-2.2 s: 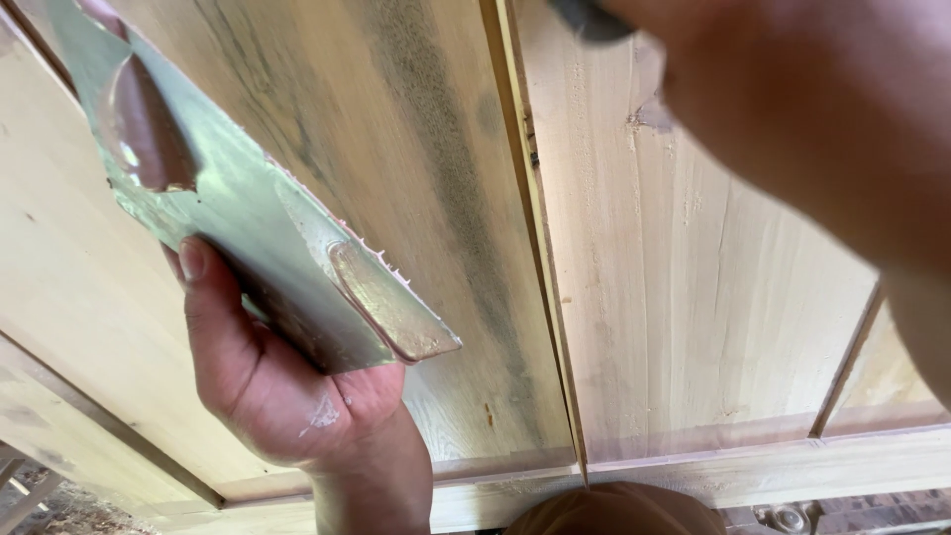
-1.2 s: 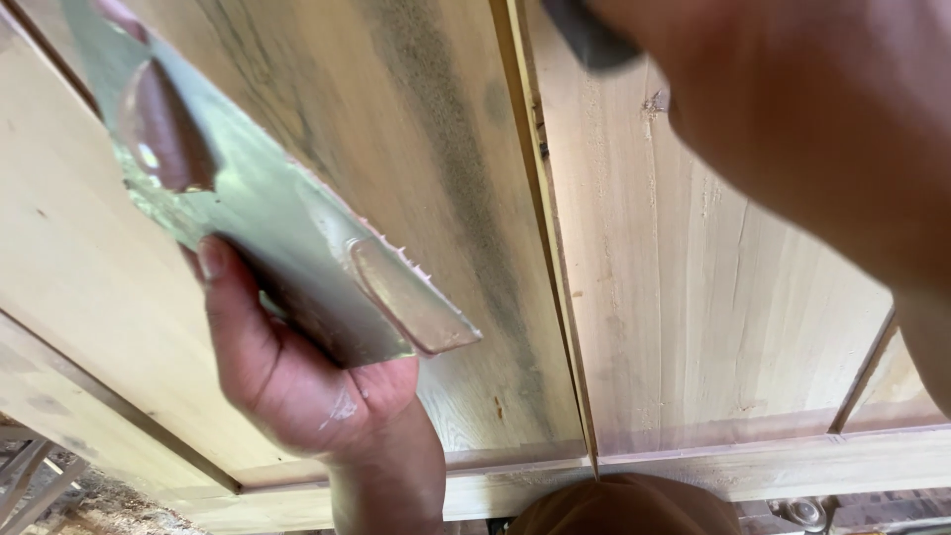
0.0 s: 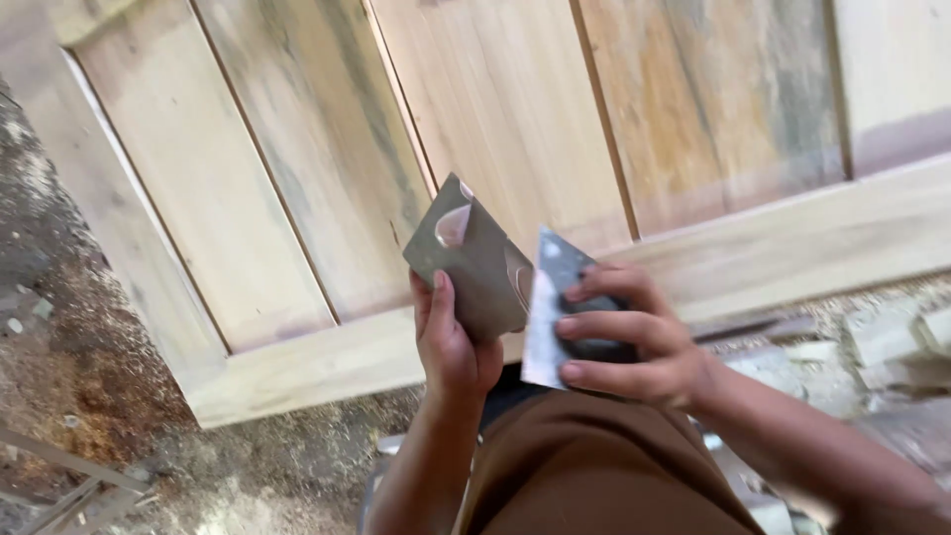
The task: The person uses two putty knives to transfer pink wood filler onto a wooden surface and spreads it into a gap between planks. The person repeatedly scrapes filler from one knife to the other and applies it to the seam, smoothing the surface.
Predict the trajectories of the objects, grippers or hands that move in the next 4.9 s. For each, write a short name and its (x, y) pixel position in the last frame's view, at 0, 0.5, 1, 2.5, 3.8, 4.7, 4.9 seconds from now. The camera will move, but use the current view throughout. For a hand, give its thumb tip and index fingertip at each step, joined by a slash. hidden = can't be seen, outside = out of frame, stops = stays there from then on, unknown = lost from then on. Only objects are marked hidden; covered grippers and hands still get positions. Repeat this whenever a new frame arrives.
grey metal putty knife with pink filler blobs: (475, 265) (478, 322) (526, 301) outside (691, 378) (640, 411) (635, 400)
dark metal putty knife: (576, 315) (725, 254) (648, 330) (855, 393) (817, 520) (872, 349) (866, 383)
left hand: (437, 272)/(426, 235) (431, 334)/(421, 288) (477, 320)/(459, 262) outside (660, 410)/(626, 353) (614, 423)/(607, 367) (605, 400)/(615, 351)
right hand: (579, 374)/(576, 360) (727, 263)/(745, 243) (661, 339)/(664, 294) (893, 403)/(867, 347) outside (885, 362)/(945, 311) (899, 390)/(910, 328)

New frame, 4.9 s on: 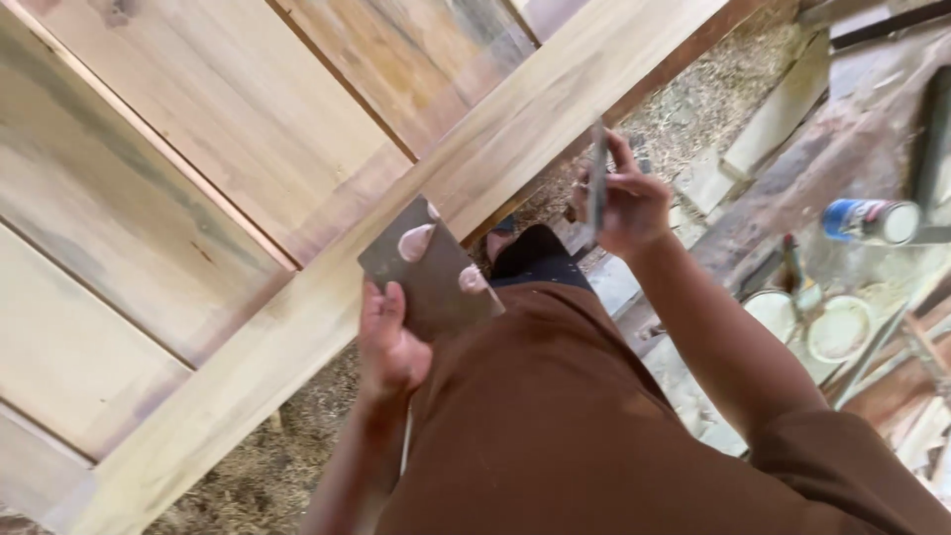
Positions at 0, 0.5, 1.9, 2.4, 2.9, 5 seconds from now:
grey metal putty knife with pink filler blobs: (428, 275) (487, 253) (286, 131) (325, 241) (332, 229) (345, 237)
dark metal putty knife: (597, 186) (630, 195) (417, 21) outside outside hidden
left hand: (396, 283)/(395, 244) (467, 256)/(461, 223) (272, 151)/(259, 138) (313, 256)/(306, 250) (319, 245)/(317, 240) (336, 250)/(337, 249)
right hand: (613, 176)/(602, 130) (650, 179)/(633, 154) (415, 51)/(412, 64) unknown

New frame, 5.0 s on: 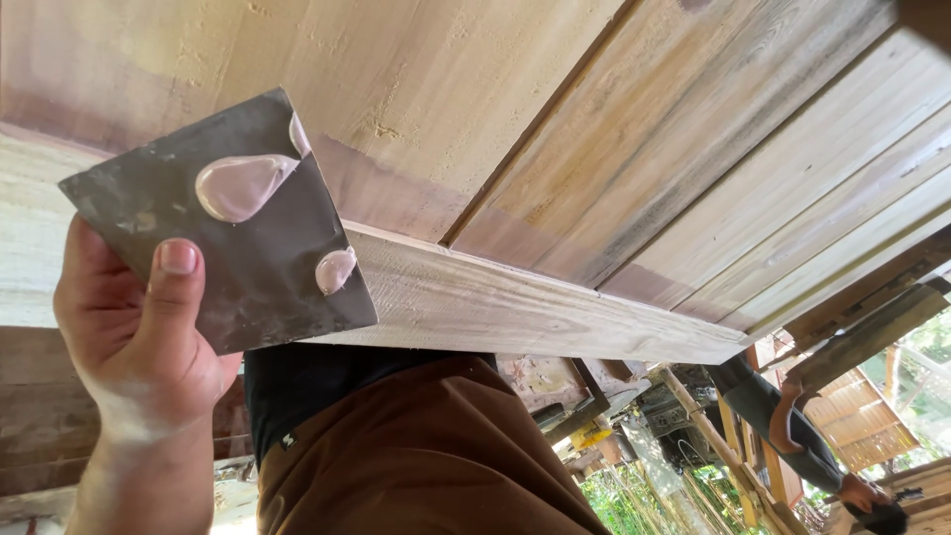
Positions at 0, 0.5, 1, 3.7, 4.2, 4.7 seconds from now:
grey metal putty knife with pink filler blobs: (226, 223) (235, 225) (471, 235) (313, 180) (328, 182) (340, 178)
dark metal putty knife: hidden (807, 34) (623, 239) hidden hidden (813, 61)
left hand: (177, 241)/(169, 205) (187, 241)/(181, 196) (374, 229)/(382, 174) (276, 225)/(268, 194) (282, 224)/(274, 192) (300, 222)/(290, 196)

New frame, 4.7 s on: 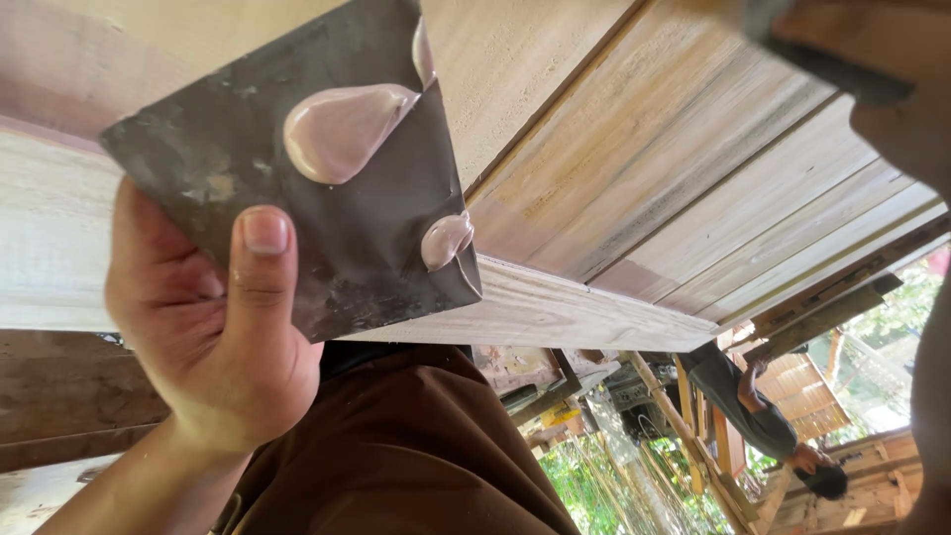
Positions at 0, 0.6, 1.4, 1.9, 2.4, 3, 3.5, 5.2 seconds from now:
grey metal putty knife with pink filler blobs: (309, 171) (601, 234) outside outside outside (673, 54) outside hidden
dark metal putty knife: (825, 56) (750, 186) outside outside outside outside (933, 34) outside
left hand: (262, 225)/(249, 190) (508, 231)/(517, 153) outside outside outside (595, 16)/outside outside unknown
right hand: (865, 68)/(805, 47) (700, 277)/(715, 256) outside/(907, 35) unknown

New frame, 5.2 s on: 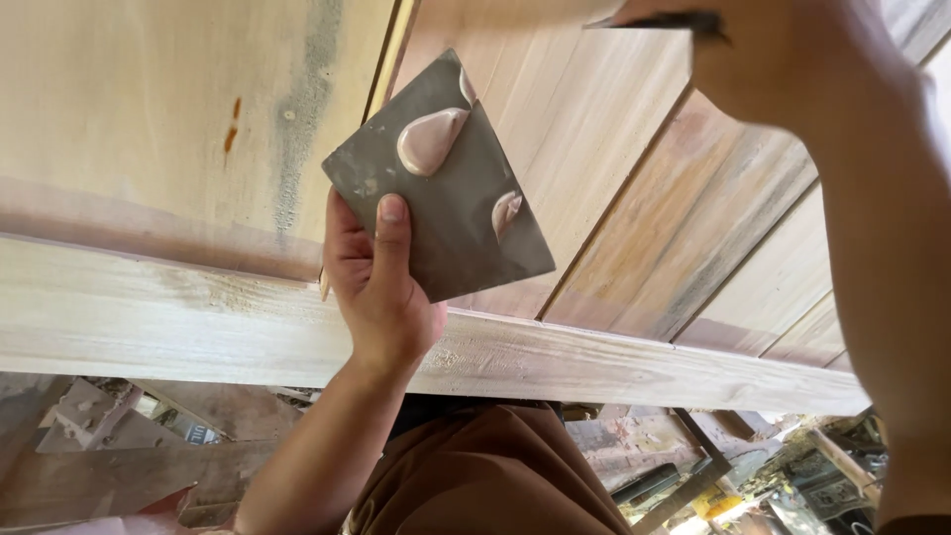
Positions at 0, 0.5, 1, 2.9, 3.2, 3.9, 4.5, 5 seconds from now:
grey metal putty knife with pink filler blobs: (440, 181) (622, 262) (676, 332) (742, 322) (747, 322) (778, 373) (805, 428) (797, 409)
dark metal putty knife: (657, 21) (768, 263) (719, 421) hidden hidden (829, 427) (843, 464) (788, 413)
left hand: (392, 201)/(392, 161) (575, 252)/(581, 213) (659, 323)/(664, 303) (740, 332)/(729, 306) (744, 331)/(738, 306) (790, 371)/(789, 341) (806, 427)/(810, 415) (799, 412)/(801, 396)
right hand: (709, 21)/(681, 26) (726, 320)/(740, 319) (726, 445)/(736, 399) (858, 270)/(846, 269) (863, 286)/(840, 274) (801, 445)/(820, 449) (828, 473)/(833, 469) (771, 419)/(767, 411)

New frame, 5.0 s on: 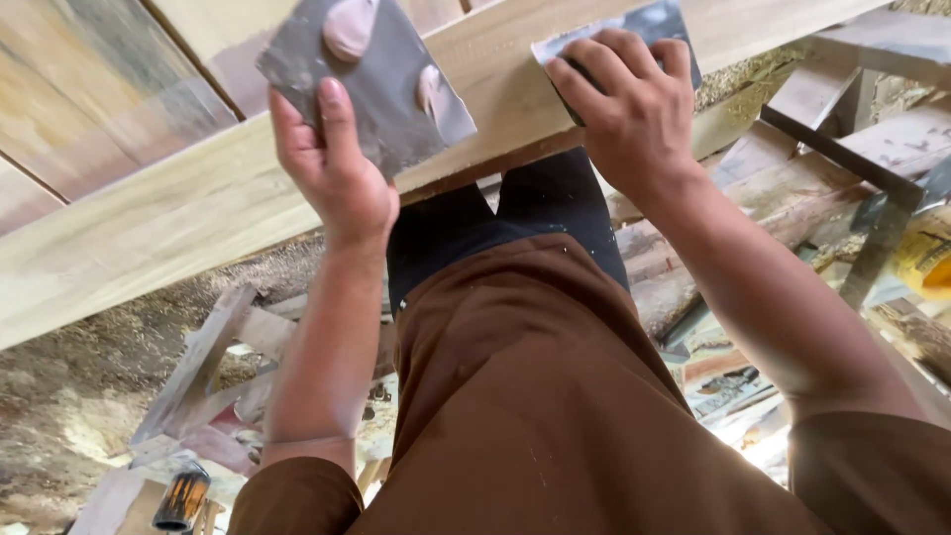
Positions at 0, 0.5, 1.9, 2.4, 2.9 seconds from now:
grey metal putty knife with pink filler blobs: (366, 77) (289, 118) (297, 97) (299, 102) (303, 108)
dark metal putty knife: (617, 56) (591, 49) (612, 96) (645, 49) (660, 29)
left hand: (335, 87)/(326, 54) (255, 125)/(242, 94) (260, 103)/(246, 67) (263, 113)/(253, 83) (267, 115)/(256, 88)
right hand: (586, 95)/(559, 86) (610, 58)/(579, 54) (593, 95)/(561, 103) (685, 46)/(660, 44) (677, 25)/(646, 19)

